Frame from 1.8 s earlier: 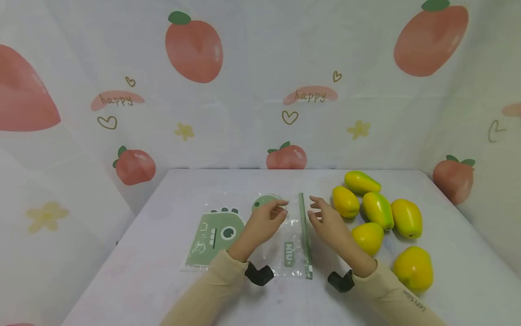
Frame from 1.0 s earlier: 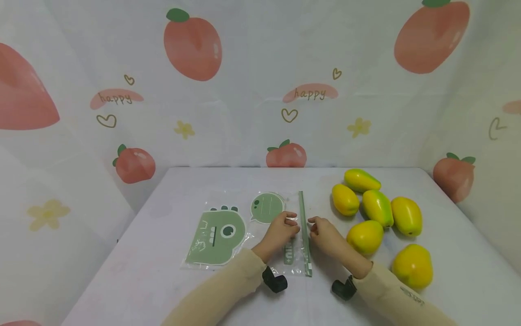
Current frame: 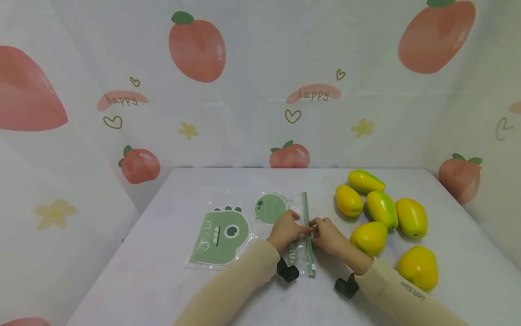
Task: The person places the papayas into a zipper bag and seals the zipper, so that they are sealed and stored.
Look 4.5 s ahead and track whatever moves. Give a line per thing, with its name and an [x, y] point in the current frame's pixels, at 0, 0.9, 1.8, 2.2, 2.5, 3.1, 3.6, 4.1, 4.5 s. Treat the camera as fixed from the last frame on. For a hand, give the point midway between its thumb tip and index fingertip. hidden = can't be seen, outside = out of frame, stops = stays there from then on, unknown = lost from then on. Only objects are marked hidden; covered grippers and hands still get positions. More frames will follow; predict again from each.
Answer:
left hand: [304, 226] [300, 224] [301, 232] [299, 228] [291, 218] [263, 209] [274, 209] [284, 210] [285, 210]
right hand: [310, 236] [309, 236] [308, 234] [304, 229] [303, 227] [307, 225] [305, 223] [298, 221] [293, 213]

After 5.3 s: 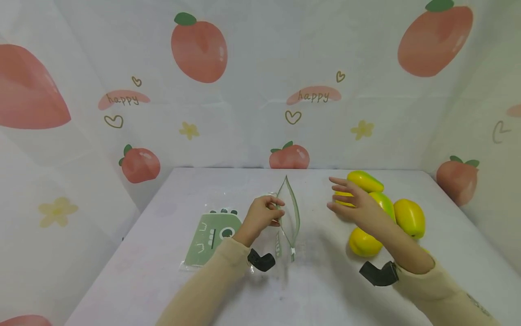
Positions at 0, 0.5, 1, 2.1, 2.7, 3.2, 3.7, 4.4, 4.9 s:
yellow papaya: [416, 268] [416, 268] [416, 268] [416, 268] [412, 268] [403, 265] [402, 264] [396, 232] [356, 211]
right hand: [328, 191] [361, 192] [405, 206] [438, 250] [425, 255] [412, 255] [408, 251] [401, 219] [361, 202]

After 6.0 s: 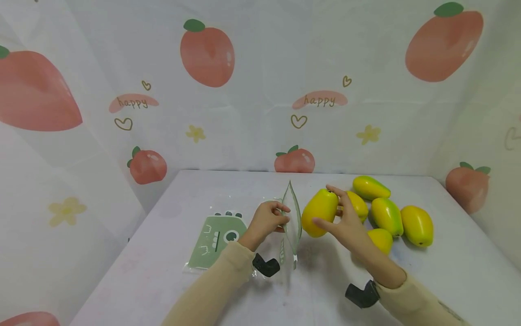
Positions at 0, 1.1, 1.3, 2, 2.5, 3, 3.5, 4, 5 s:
yellow papaya: [320, 213] [311, 214] [311, 215] [307, 216] [303, 222] [303, 222] [300, 223] [294, 223] [289, 219]
left hand: [287, 217] [290, 218] [289, 217] [286, 212] [287, 212] [288, 211] [289, 209] stops
right hand: [320, 202] [310, 203] [311, 205] [312, 206] [307, 210] [308, 212] [306, 212] [303, 214] [301, 216]

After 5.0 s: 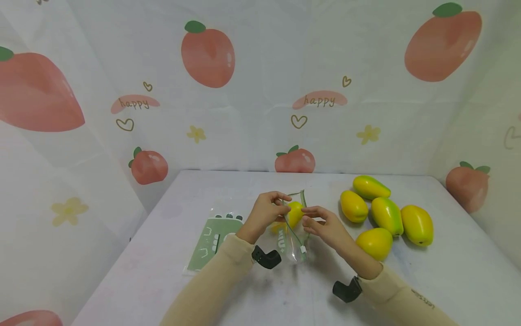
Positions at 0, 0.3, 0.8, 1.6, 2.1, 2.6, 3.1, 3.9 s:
right hand: [301, 216] [304, 214] [326, 205] [377, 195] [371, 224] [369, 234] [366, 243] [362, 247]

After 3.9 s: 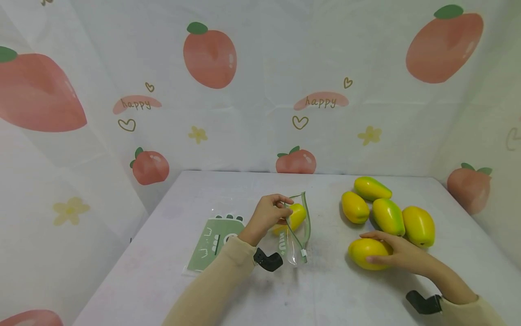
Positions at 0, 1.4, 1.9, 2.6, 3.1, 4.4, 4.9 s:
yellow papaya: [370, 254] [331, 222] [316, 225] [310, 229] [308, 231] [290, 236] [284, 238]
right hand: [363, 248] [326, 219] [309, 222] [304, 231] [308, 229] [304, 231] [300, 235]

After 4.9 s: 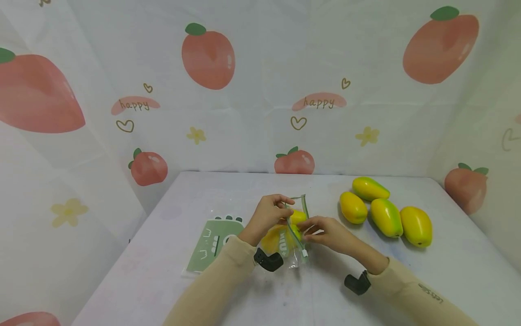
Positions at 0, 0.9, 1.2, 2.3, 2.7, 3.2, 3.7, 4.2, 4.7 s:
yellow papaya: [353, 208] [353, 208] [353, 208] [353, 208] [353, 208] [348, 208] [344, 208] stops
right hand: [299, 235] [317, 216] [330, 204] [348, 196] [349, 196] [347, 201] [343, 204] stops

